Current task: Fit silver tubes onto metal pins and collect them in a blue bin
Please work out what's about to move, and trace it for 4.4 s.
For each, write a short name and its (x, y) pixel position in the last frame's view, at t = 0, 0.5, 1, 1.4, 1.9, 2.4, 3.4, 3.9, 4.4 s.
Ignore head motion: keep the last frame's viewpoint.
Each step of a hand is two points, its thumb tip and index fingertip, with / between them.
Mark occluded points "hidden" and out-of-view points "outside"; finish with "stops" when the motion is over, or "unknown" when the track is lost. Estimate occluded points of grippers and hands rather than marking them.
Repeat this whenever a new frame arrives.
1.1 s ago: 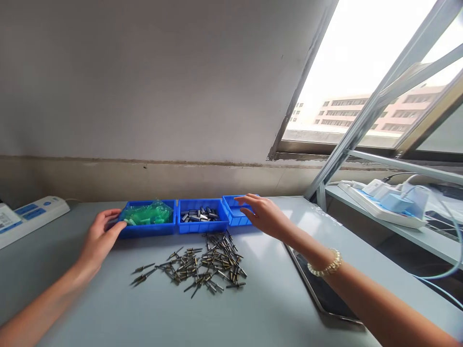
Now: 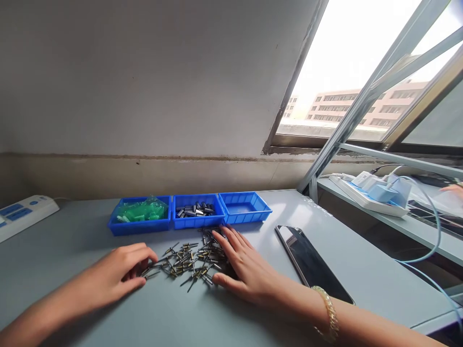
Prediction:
metal pin with brass collar: hidden hidden hidden hidden (206, 279) (198, 301) (200, 322) (204, 303) (225, 228)
thin metal pin: hidden hidden (143, 255) (145, 263) (148, 273) (151, 283) hidden hidden hidden
left hand: (149, 276)/(159, 273) (173, 281)/(182, 281) (170, 288)/(165, 294) (176, 291)/(174, 298) (158, 262)/(160, 270) (137, 280)/(137, 296) (201, 333)/(200, 340) (190, 324)/(204, 310) unknown
right hand: (212, 284)/(213, 236) (190, 307)/(189, 248) (209, 267)/(204, 263) (223, 312)/(233, 318) (212, 286)/(203, 293) (211, 301)/(207, 313) (200, 329)/(199, 338) (204, 305)/(205, 308) (230, 226)/(222, 230)

